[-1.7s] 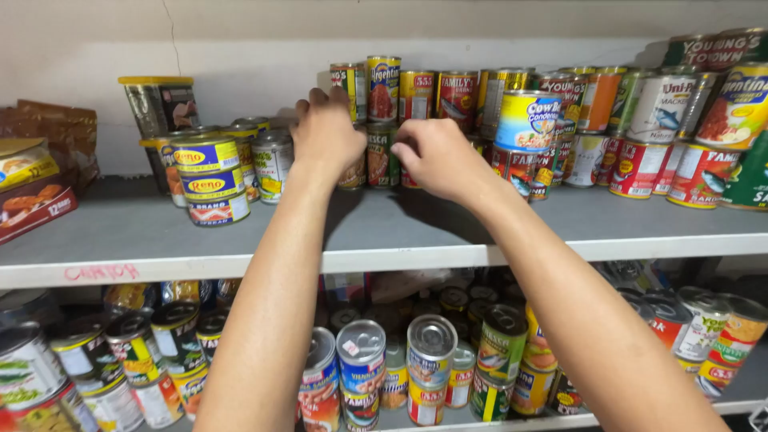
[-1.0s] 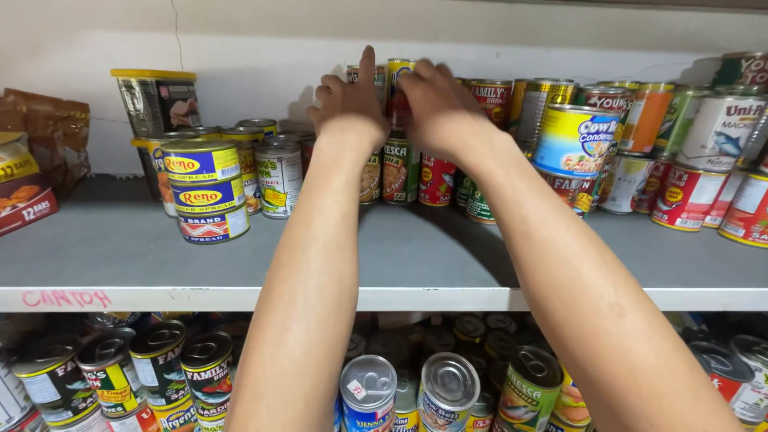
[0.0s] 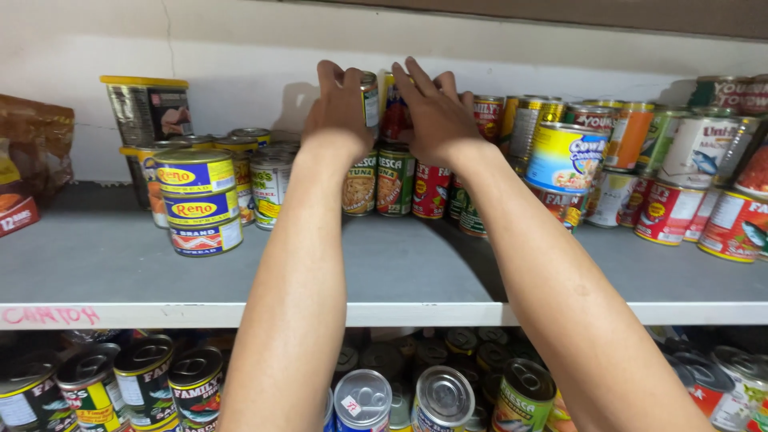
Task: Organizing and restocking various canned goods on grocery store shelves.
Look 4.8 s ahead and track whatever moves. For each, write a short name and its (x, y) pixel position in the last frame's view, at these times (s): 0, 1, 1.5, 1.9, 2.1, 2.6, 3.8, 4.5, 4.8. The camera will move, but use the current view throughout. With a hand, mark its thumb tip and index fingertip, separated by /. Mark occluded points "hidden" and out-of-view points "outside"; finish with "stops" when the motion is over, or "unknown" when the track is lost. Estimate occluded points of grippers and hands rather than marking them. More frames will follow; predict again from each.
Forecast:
green Young's Town sardine can: (364, 103) (354, 105) (397, 136) (452, 236) (490, 304) outside hidden hidden hidden
yellow Argentina corned beef can: (397, 107) (400, 109) (457, 143) (523, 248) (575, 314) outside hidden hidden hidden
left hand: (365, 137)/(357, 79) (377, 109)/(336, 57) (446, 100)/(368, 84) (472, 201)/(462, 197) (514, 275)/(526, 264) outside unknown
right hand: (407, 144)/(395, 64) (395, 125)/(417, 81) (466, 129)/(526, 56) (591, 227)/(557, 210) (718, 320)/(652, 263) unknown

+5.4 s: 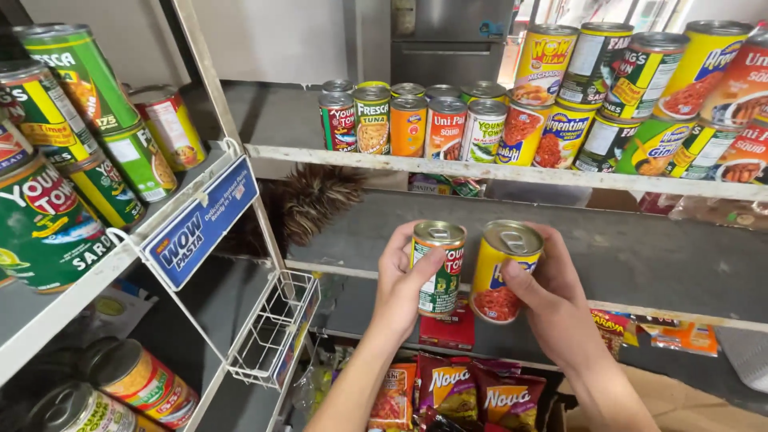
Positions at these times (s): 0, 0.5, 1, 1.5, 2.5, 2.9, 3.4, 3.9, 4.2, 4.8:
green Young's Town sardine can: (437, 269) (413, 213) (418, 182) (415, 179) (413, 174) (411, 171) (415, 158) (425, 113) (432, 81) (437, 78)
yellow Argentina corned beef can: (504, 272) (481, 182) (482, 89) (473, 74) (483, 75) (481, 75) (477, 77) (482, 75) (483, 73) (495, 68)
left hand: (441, 251)/(435, 228) (411, 196)/(410, 172) (418, 166)/(409, 135) (415, 161)/(407, 133) (412, 156)/(404, 129) (410, 153)/(403, 127) (414, 139)/(404, 112) (427, 91)/(416, 64) (426, 51)/(422, 31) (430, 48)/(428, 31)
right hand: (511, 264)/(512, 232) (470, 180)/(488, 134) (473, 88)/(500, 46) (462, 71)/(481, 42) (488, 47)/(494, 39) (494, 40)/(491, 43) (491, 46)/(489, 50) (491, 58)/(495, 41) (482, 90)/(497, 48) (465, 122)/(481, 78)

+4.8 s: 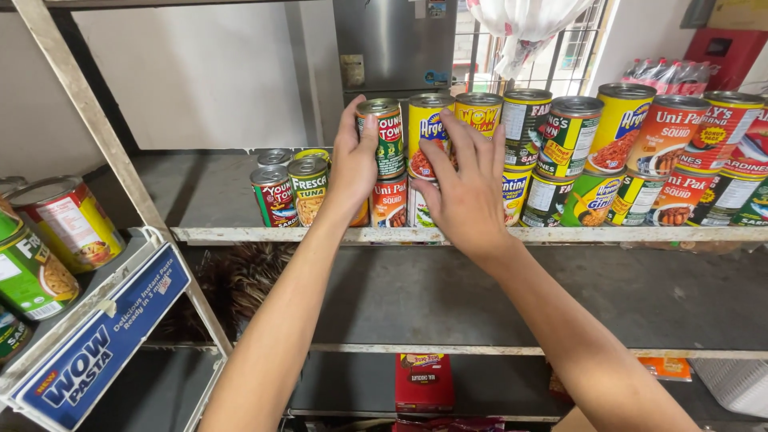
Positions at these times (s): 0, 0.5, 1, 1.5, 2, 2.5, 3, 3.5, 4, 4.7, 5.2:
green Young's Town sardine can: (383, 139) (388, 139) (389, 137) (405, 130) (405, 130) (405, 130) hidden hidden hidden hidden hidden
left hand: (371, 113)/(368, 96) (384, 116)/(365, 81) (393, 134)/(349, 88) (364, 148)/(333, 108) (283, 218)/(254, 182) outside unknown
right hand: (415, 185)/(425, 142) (413, 189)/(423, 147) (411, 192)/(418, 158) (348, 252)/(354, 204) (272, 375)/(293, 269) outside unknown

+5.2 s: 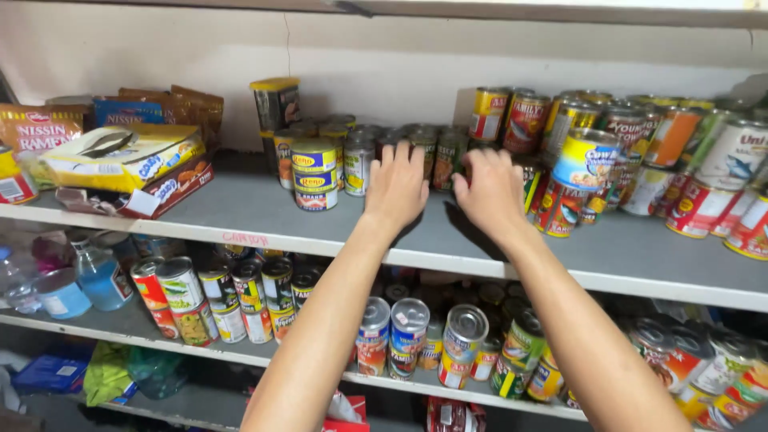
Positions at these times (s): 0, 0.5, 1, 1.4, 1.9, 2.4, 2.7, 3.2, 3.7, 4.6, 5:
green Fresca tuna can (lechon paksiw): (421, 151) (421, 151) (421, 151) (421, 151) (421, 151) (406, 134) (414, 139) (412, 142) (410, 151) (395, 164) (411, 181)
green Fresca tuna can (hot & spicy): (450, 160) (450, 160) (450, 160) (450, 160) (450, 160) (450, 160) (450, 160) (444, 144) (441, 155) (441, 171) (468, 172)
left hand: (423, 188)/(419, 150) (419, 162)/(417, 122) (414, 173)/(415, 126) (405, 166)/(413, 117) (396, 171)/(407, 118) (398, 160)/(407, 127) (413, 166)/(413, 134) (419, 165)/(408, 133) (424, 155)/(407, 129) (414, 126)/(376, 114) (418, 117)/(431, 140)
right hand: (456, 179)/(466, 163) (438, 161)/(453, 127) (442, 159)/(457, 123) (431, 163)/(444, 113) (428, 179)/(436, 118) (431, 183)/(436, 122) (442, 173)/(438, 127) (439, 165)/(446, 133) (433, 167)/(449, 134) (445, 134)/(481, 110) (482, 118)/(460, 136)

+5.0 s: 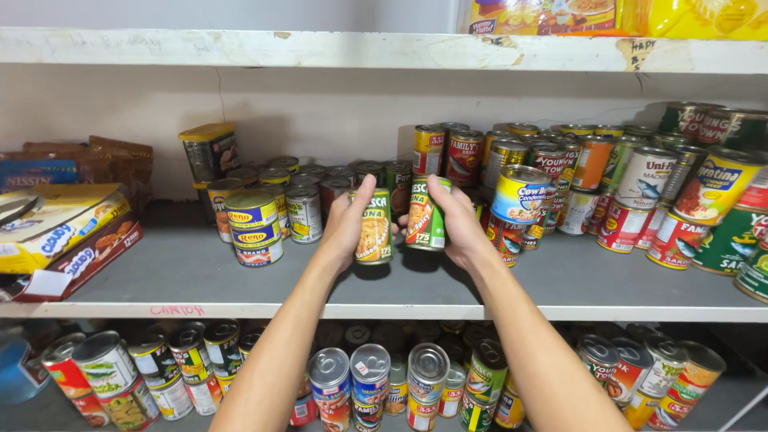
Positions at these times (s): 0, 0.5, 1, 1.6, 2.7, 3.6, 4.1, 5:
green Fresca tuna can (lechon paksiw): (372, 226) (486, 237) outside outside outside outside outside outside
green Fresca tuna can (hot & spicy): (427, 214) (552, 232) outside hidden hidden hidden hidden hidden
left hand: (371, 177)/(386, 196) (483, 172)/(510, 193) outside unknown
right hand: (433, 175)/(413, 190) (575, 179)/(539, 188) outside unknown

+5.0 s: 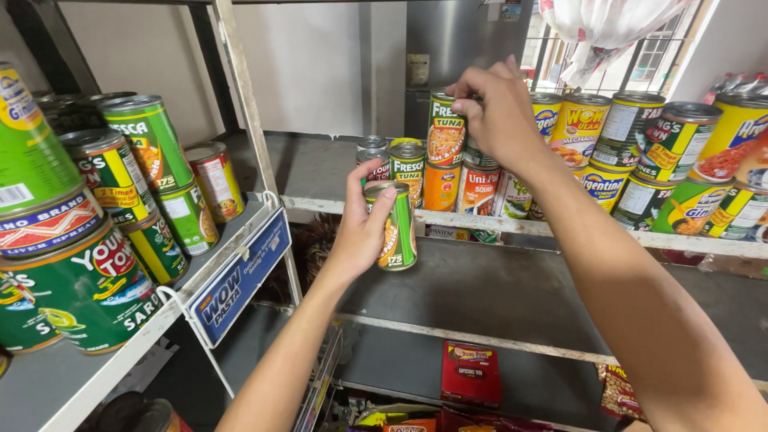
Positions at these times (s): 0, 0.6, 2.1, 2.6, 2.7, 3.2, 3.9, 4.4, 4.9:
green Fresca tuna can (lechon paksiw): (392, 227) (395, 224) (414, 139) (405, 116) (408, 119) (404, 124) (423, 119) stops
left hand: (391, 190)/(378, 163) (394, 189)/(381, 161) (434, 117)/(389, 95) (417, 117)/(395, 78) (418, 123)/(395, 81) (414, 125)/(390, 88) (412, 126)/(372, 89) (391, 154)/(364, 127) (408, 215)/(398, 202)
right hand: (455, 101)/(461, 100) (453, 104)/(459, 94) (414, 184)/(445, 133) (438, 174)/(449, 160) (445, 176)/(450, 165) (452, 183)/(456, 173) (457, 188)/(459, 178) (449, 196)/(453, 185) (458, 235)/(451, 222)

